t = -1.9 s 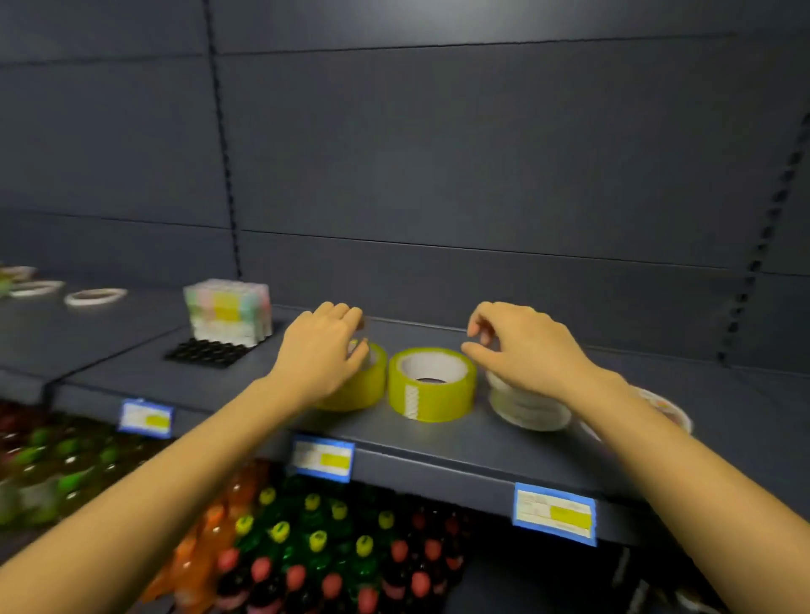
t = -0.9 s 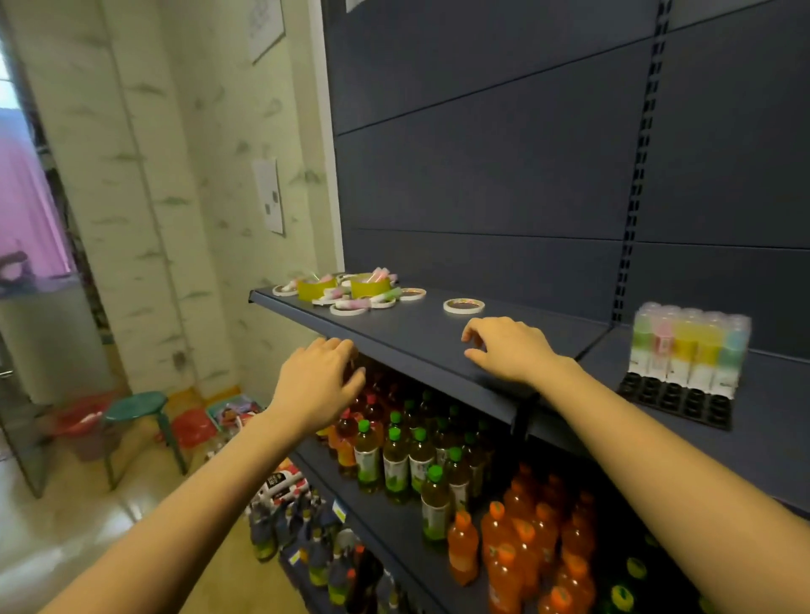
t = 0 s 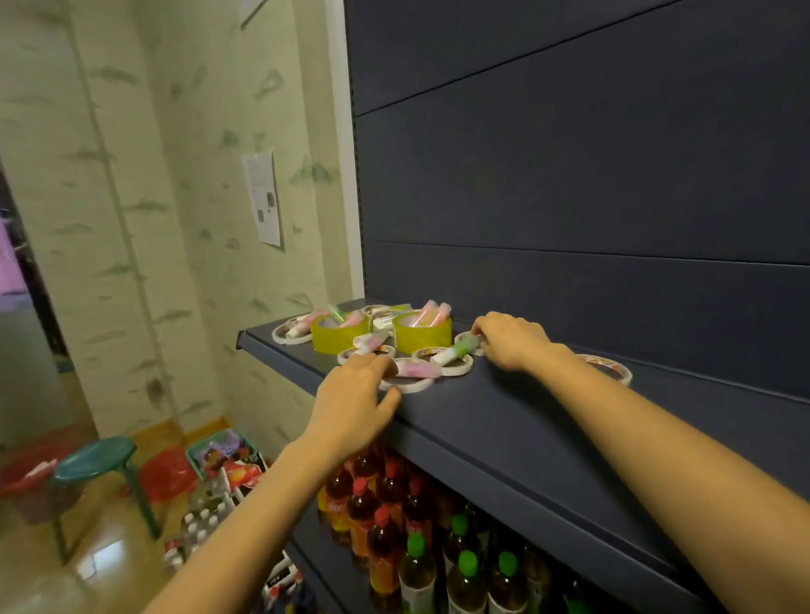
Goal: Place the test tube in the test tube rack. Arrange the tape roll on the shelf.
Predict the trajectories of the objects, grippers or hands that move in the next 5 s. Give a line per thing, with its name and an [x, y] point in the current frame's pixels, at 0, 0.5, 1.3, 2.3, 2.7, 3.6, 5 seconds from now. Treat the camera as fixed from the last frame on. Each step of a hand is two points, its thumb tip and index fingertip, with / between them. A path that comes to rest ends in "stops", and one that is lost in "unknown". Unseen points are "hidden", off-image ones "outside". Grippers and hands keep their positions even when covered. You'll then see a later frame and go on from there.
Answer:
lilac-capped tube: [415, 370] [409, 365] [524, 352] outside outside hidden hidden
green-capped tube: [456, 351] [449, 342] [658, 408] outside outside hidden hidden
thin white tape roll: [604, 370] [604, 370] [604, 370] [604, 370] [604, 370] [604, 370] [577, 365]
left hand: [397, 379]/[396, 365] [404, 352]/[409, 341] [529, 337]/[530, 327] outside outside outside [428, 345]/[442, 300]
right hand: [485, 339]/[473, 327] [458, 340]/[459, 332] [685, 388]/[693, 384] outside outside outside [591, 348]/[627, 370]

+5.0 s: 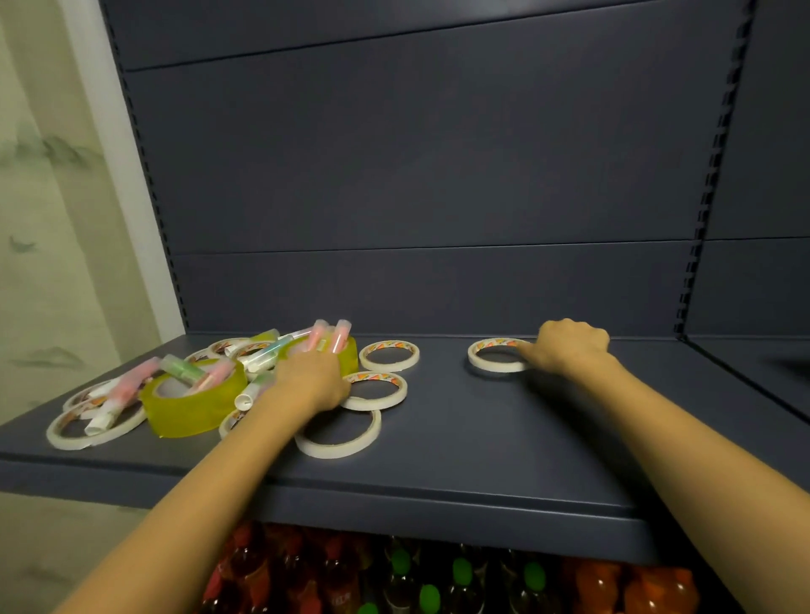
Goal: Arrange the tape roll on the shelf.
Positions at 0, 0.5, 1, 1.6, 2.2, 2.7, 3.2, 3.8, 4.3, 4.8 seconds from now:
thin white tape roll: [373, 390] [524, 354] outside outside outside outside outside stops
thin white tape roll: [500, 354] [657, 360] outside hidden outside outside outside stops
left hand: [346, 377]/[348, 318] [499, 336]/[477, 345] outside outside outside outside outside outside outside outside
right hand: [513, 336]/[545, 348] [687, 340]/[745, 371] outside unknown

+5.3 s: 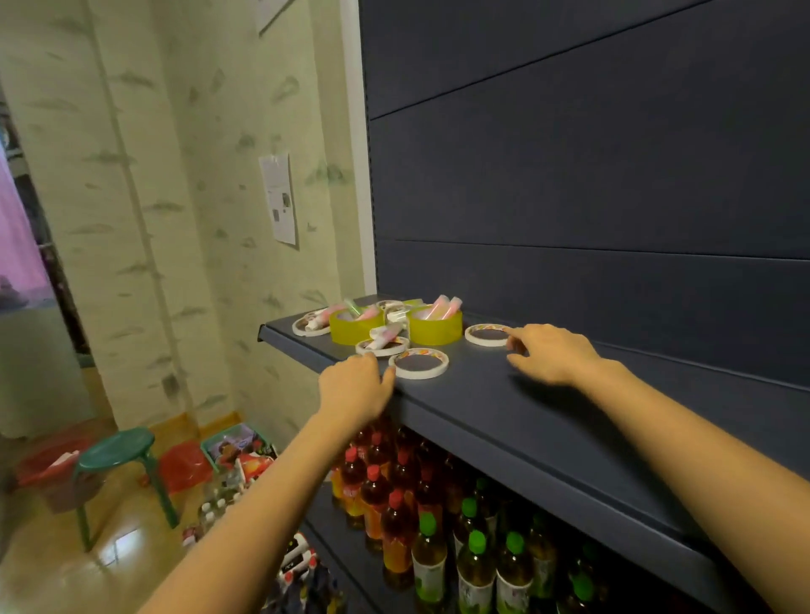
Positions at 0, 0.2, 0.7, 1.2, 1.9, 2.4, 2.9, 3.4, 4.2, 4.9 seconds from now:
thin white tape roll: [419, 363] [419, 363] [435, 350] [451, 336] outside hidden hidden hidden hidden hidden
thin white tape roll: [490, 334] [490, 334] [491, 335] [531, 344] outside hidden hidden hidden hidden hidden
left hand: [394, 357]/[369, 369] [404, 355]/[381, 354] [420, 336]/[396, 351] [438, 320]/[425, 329] outside/[766, 417] unknown
right hand: [507, 350]/[506, 348] [517, 339]/[519, 340] [499, 317]/[527, 327] [530, 327]/[564, 344] outside unknown

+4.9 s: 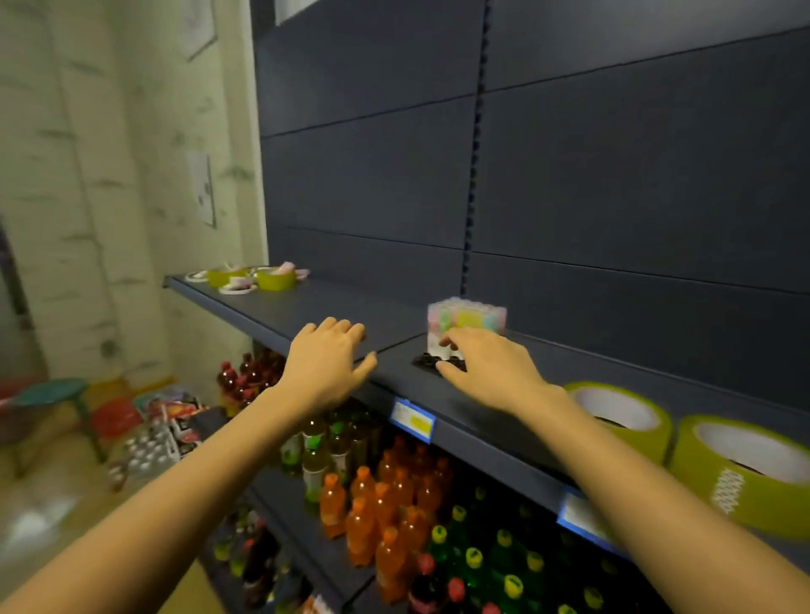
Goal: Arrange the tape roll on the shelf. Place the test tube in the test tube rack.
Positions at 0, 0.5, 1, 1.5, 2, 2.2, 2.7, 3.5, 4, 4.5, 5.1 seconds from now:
pink-capped tube: [287, 270] [287, 270] [287, 270] [287, 270] [286, 269] [287, 259] [298, 263] [350, 302] [399, 345] [436, 333] [444, 332]
pink-capped tube: [281, 269] [281, 269] [281, 269] [281, 269] [281, 269] [279, 270] [289, 270] [341, 288] [386, 324] [427, 329] [438, 331]
left hand: [378, 345]/[365, 329] [204, 322]/[199, 314] [184, 297]/[181, 293] [219, 275]/[218, 275] [242, 262]/[246, 261] [262, 257]/[268, 256] [284, 252]/[284, 256] [332, 270]/[335, 270] [381, 308]/[381, 308] [429, 315]/[431, 312] [439, 317]/[451, 307]
right hand: [435, 351]/[439, 331] [251, 310]/[261, 297] [238, 287]/[249, 282] [273, 258]/[290, 262] [278, 257]/[288, 265] [284, 245]/[291, 251] [297, 248]/[303, 254] [357, 286]/[361, 286] [412, 333]/[415, 331] [452, 323]/[457, 320] [457, 317]/[466, 310]

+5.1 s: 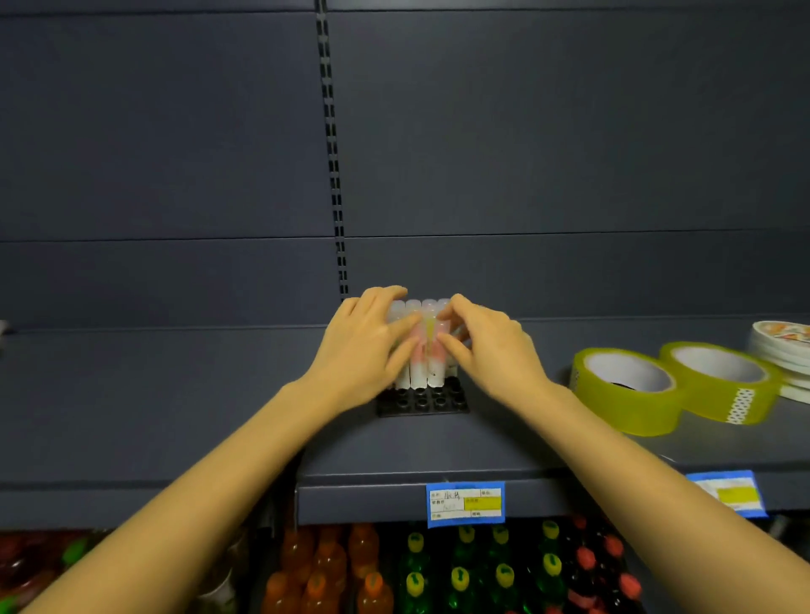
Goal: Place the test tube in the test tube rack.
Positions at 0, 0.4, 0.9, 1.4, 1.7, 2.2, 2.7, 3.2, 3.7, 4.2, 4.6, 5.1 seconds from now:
green-capped tube: outside outside outside outside outside outside outside outside outside [20, 351] [205, 392] [327, 362]
yellow-capped tube: outside outside outside outside outside outside outside outside outside [98, 406] [342, 436] [442, 371]
left hand: [413, 336]/[411, 315] [348, 324]/[335, 308] outside outside outside outside outside outside outside [15, 340]/[35, 320] [204, 376]/[209, 349] [338, 352]/[331, 326]
right hand: [436, 327]/[441, 314] [430, 311]/[425, 304] [112, 431]/[97, 407] outside outside outside outside outside outside [115, 369]/[110, 366] [353, 395]/[371, 375] [456, 346]/[463, 328]

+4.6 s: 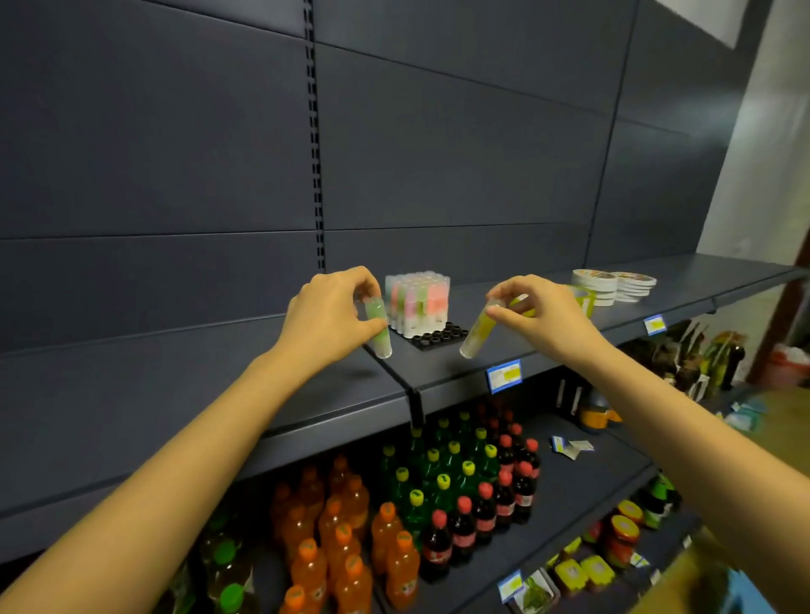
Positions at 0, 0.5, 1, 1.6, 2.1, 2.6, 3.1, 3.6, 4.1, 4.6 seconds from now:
green-capped tube: [378, 328] [418, 307] [424, 303] [434, 310] [436, 312] [436, 312] hidden hidden hidden hidden
yellow-capped tube: [480, 330] [481, 303] [464, 301] [483, 297] [485, 297] [486, 297] hidden hidden hidden hidden
left hand: [378, 316]/[378, 297] [427, 298]/[417, 283] [428, 297]/[418, 280] [437, 299]/[424, 289] [433, 295]/[412, 280] [306, 342]/[263, 330] outside outside outside outside
right hand: [487, 304]/[487, 295] [487, 287]/[485, 277] [459, 286]/[461, 281] [466, 271]/[456, 269] [460, 277]/[444, 268] [365, 315]/[339, 295] outside outside outside outside

